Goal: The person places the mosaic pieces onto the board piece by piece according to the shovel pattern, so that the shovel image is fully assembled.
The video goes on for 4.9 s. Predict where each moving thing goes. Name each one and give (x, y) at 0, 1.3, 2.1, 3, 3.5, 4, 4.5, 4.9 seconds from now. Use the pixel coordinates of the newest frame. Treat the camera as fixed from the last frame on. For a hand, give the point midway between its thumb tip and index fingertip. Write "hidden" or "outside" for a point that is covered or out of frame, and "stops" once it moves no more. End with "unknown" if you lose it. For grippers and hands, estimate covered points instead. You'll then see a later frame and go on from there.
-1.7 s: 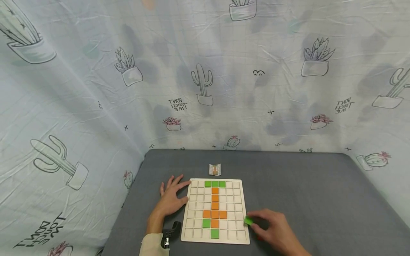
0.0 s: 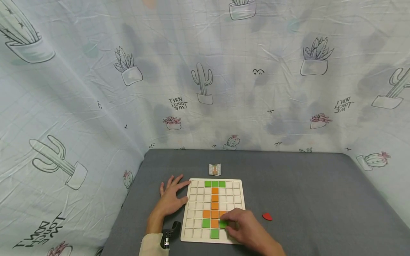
red quarter-circle tile: (267, 217) (267, 217) hidden (266, 216) (266, 216) (259, 213) (242, 213) (229, 213)
right hand: (221, 228) (232, 221) (253, 218) (263, 217) (264, 217) (257, 215) (239, 216) (226, 217)

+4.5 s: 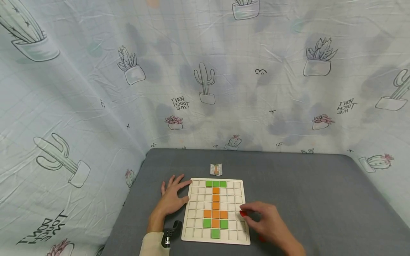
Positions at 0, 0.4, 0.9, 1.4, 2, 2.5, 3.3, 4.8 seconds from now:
red quarter-circle tile: (243, 213) (230, 213) (217, 221) (209, 230) stops
right hand: (241, 216) (227, 217) (213, 224) (203, 235) (202, 237) (201, 236) (209, 232) (260, 240)

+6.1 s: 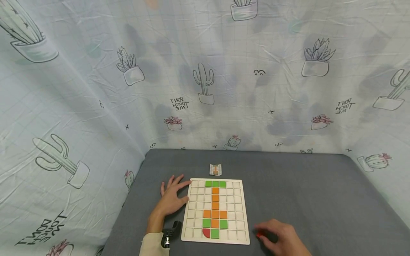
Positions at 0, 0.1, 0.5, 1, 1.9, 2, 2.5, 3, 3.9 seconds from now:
red quarter-circle tile: (259, 234) (257, 234) (241, 233) (225, 235) stops
right hand: (256, 237) (253, 237) (237, 236) (220, 240) (216, 238) (216, 237) (216, 238) (217, 236) (230, 222)

